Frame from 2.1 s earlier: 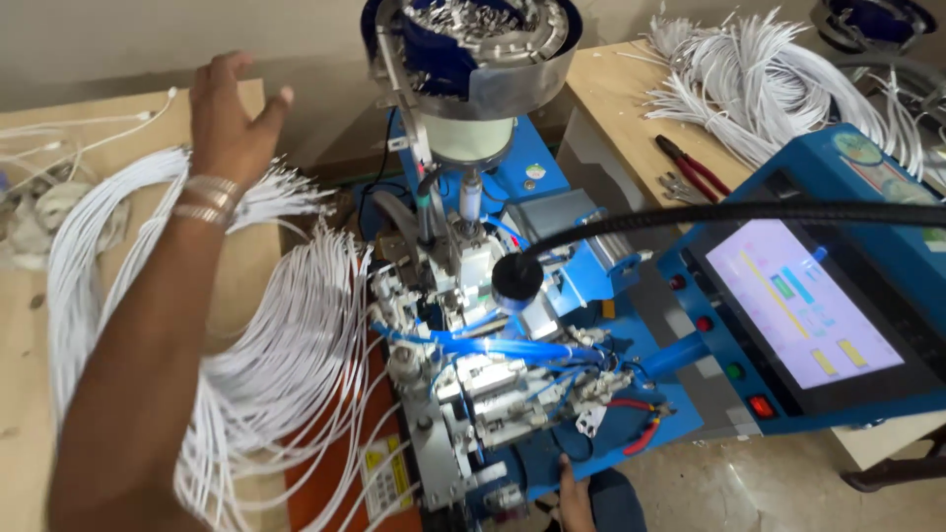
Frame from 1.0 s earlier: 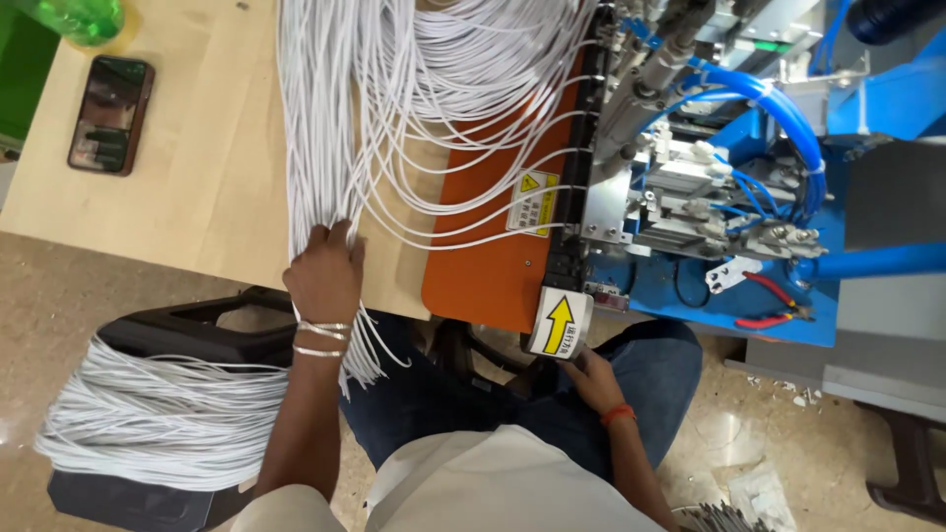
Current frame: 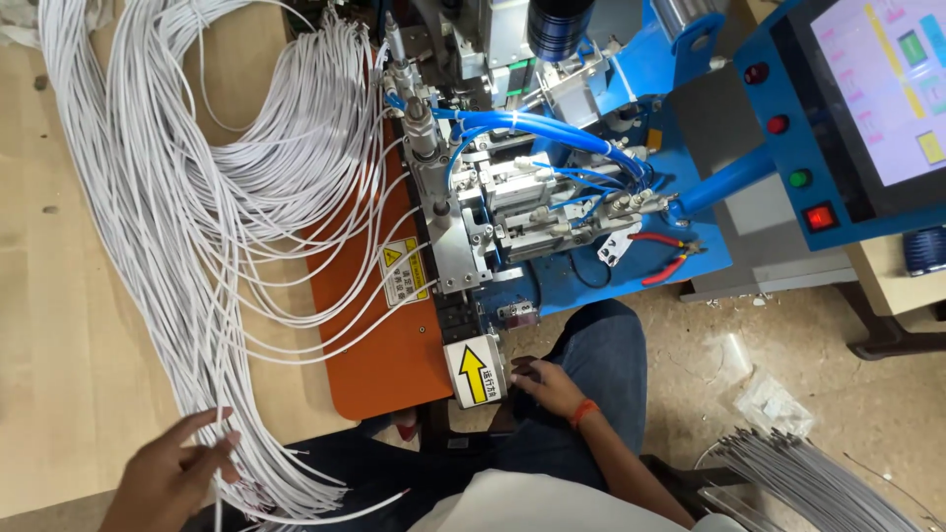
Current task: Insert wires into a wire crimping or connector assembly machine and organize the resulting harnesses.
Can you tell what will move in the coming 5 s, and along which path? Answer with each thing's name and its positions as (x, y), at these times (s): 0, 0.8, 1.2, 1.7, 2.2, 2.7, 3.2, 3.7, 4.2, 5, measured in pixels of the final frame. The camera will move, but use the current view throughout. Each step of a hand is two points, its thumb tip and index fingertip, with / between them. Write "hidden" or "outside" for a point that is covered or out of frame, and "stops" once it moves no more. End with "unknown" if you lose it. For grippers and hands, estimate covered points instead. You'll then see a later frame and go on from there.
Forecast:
white cable: (222, 443) (324, 437) (364, 356) (373, 366) (373, 350) (377, 357) (377, 356) (383, 353) (363, 358) (349, 349)
left hand: (233, 442)/(226, 430) (288, 418)/(306, 402) (385, 366)/(401, 353) (458, 418)/(461, 411) (421, 388)/(420, 375) (310, 419)/(301, 407) (406, 401)/(399, 389) (297, 425)/(274, 405) (471, 361)/(466, 349) (449, 369)/(443, 357)
right hand: (514, 378)/(513, 365) (516, 378)/(511, 363) (545, 398)/(537, 378) (515, 382)/(500, 381) (502, 395)/(495, 385) (570, 364)/(563, 358) outside outside (553, 353)/(547, 365) (655, 180)/(656, 167)

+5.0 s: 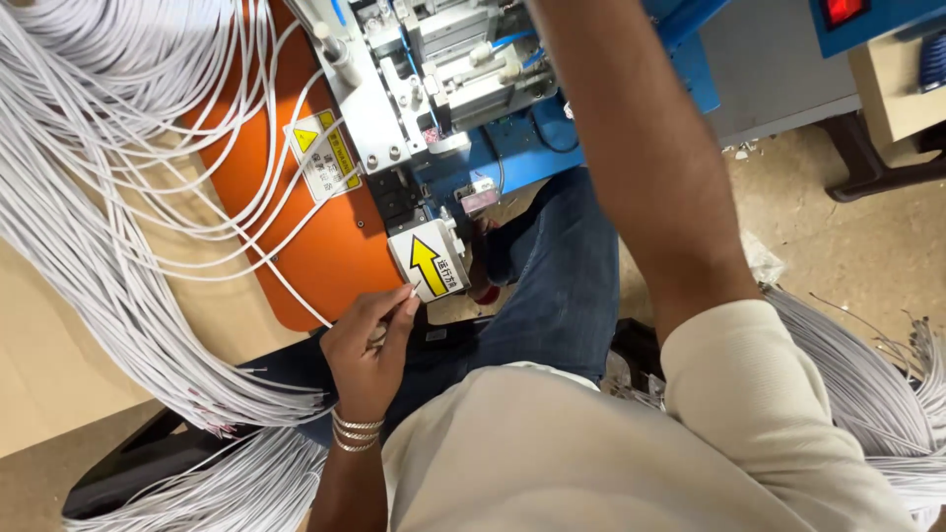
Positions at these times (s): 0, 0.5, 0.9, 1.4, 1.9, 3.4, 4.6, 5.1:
white cable: (293, 291) (279, 285) (307, 278) (306, 272) (319, 259) (310, 266) (304, 277) (302, 294)
left hand: (414, 299)/(406, 286) (372, 302)/(366, 290) (449, 301)/(437, 282) (453, 303)/(439, 280) outside (159, 276)/(116, 259) (461, 273)/(451, 260) (452, 270)/(446, 256)
right hand: (649, 31)/(650, 12) (683, 94)/(674, 61) (516, 276)/(508, 253) (478, 284)/(472, 279) (493, 215)/(465, 210) (494, 236)/(478, 226) (469, 258)/(464, 249) (468, 246)/(466, 245)

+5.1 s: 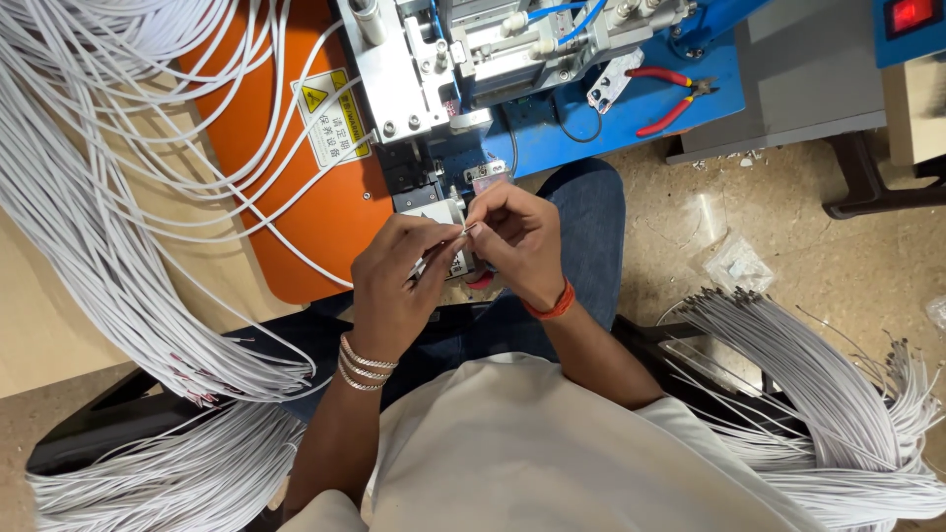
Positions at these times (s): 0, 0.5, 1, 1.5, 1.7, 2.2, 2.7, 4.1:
white cable: (299, 253) (296, 253) (295, 255) (297, 265) (295, 264) (274, 257) (243, 248) (245, 259)
left hand: (459, 244)/(454, 228) (452, 234)/(445, 219) (429, 212)/(432, 183) (423, 213)/(434, 178) (422, 212)/(431, 174) (400, 206)/(413, 174) (376, 193)/(388, 174) (379, 198)/(391, 179)
right hand: (476, 221)/(474, 220) (466, 223)/(471, 207) (465, 185)/(464, 174) (457, 180)/(453, 168) (457, 176)/(451, 165) (453, 164)/(450, 166) (454, 160)/(450, 161) (450, 157)/(454, 156)

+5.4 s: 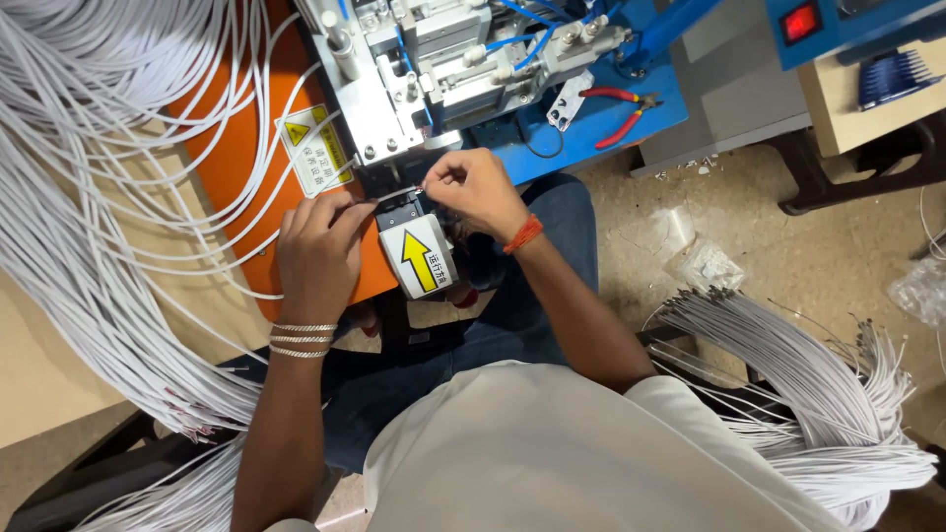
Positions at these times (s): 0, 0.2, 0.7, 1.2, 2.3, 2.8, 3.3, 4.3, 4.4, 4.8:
white cable: (248, 291) (313, 212) (289, 244) stops
white cable: hidden hidden hidden hidden hidden hidden (188, 315) (267, 251) (277, 256) (293, 275)
left hand: (361, 224)/(366, 207) (323, 229)/(323, 219) (275, 264)/(281, 251) (277, 264)/(283, 256) (279, 265)/(277, 252) (278, 267)/(274, 248) (224, 312)/(205, 328) (330, 253)/(352, 247) (331, 256)/(353, 250) (424, 263)/(413, 245)
right hand: (428, 185)/(431, 188) (456, 186)/(454, 185) (548, 179)/(544, 184) (541, 192)/(539, 193) (556, 208)/(555, 208) (553, 207)/(553, 208) (549, 209)/(547, 207) (437, 281)/(427, 291) (434, 292)/(423, 287) (438, 245)/(421, 250)

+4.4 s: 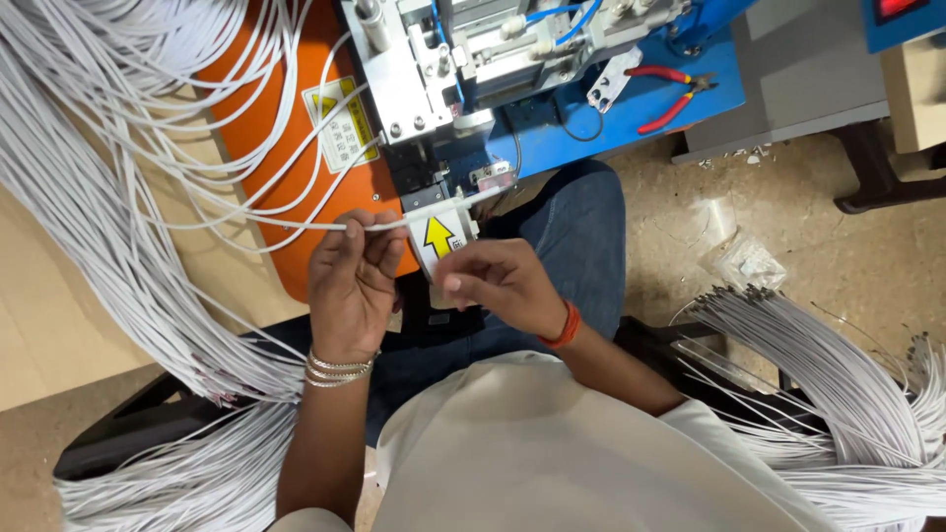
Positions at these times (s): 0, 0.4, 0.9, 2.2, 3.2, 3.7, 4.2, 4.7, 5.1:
white cable: (296, 225) (311, 246) (307, 252) (311, 265) (304, 264) (304, 266) (293, 274) stops
left hand: (350, 229)/(372, 223) (444, 242)/(434, 222) (469, 232)/(455, 220) (463, 230)/(448, 222) (454, 232)/(443, 225) (461, 240)/(450, 226) (441, 226)/(428, 217) (422, 215)/(421, 195) (416, 220)/(425, 190)
right hand: (452, 272)/(442, 266) (460, 224)/(443, 227) (476, 216)/(468, 206) (466, 214)/(463, 214) (466, 218)/(456, 214) (462, 221)/(461, 220) (455, 219)/(454, 206) (460, 189)/(461, 180) (450, 184)/(446, 176)

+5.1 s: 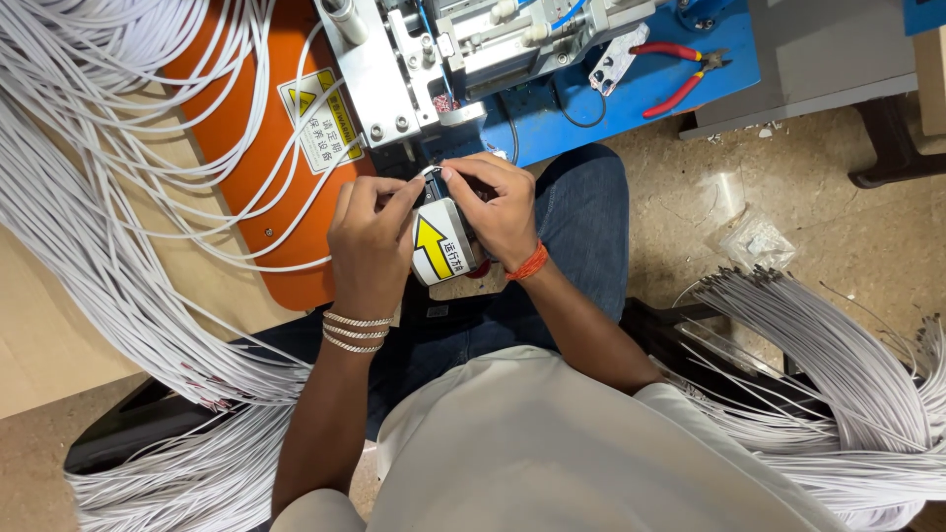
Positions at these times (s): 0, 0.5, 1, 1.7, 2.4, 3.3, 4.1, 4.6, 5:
white cable: (284, 269) (281, 263) (277, 259) (279, 257) (277, 258) (256, 252) (259, 250) (248, 239) (282, 202)
left hand: (413, 210)/(421, 180) (407, 200)/(418, 165) (400, 185)/(412, 160) (407, 195)/(418, 160) (402, 189)/(418, 162) (370, 192)/(383, 169) (375, 190)/(383, 169) (330, 208)/(331, 210) (278, 215)/(270, 205)
right hand: (448, 173)/(444, 164) (444, 163)/(442, 161) (443, 159)/(440, 161) (443, 157)/(445, 161) (446, 155)/(446, 157) (442, 144)/(446, 139) (446, 144)/(450, 145) (516, 147)/(516, 151) (537, 151)/(535, 155)

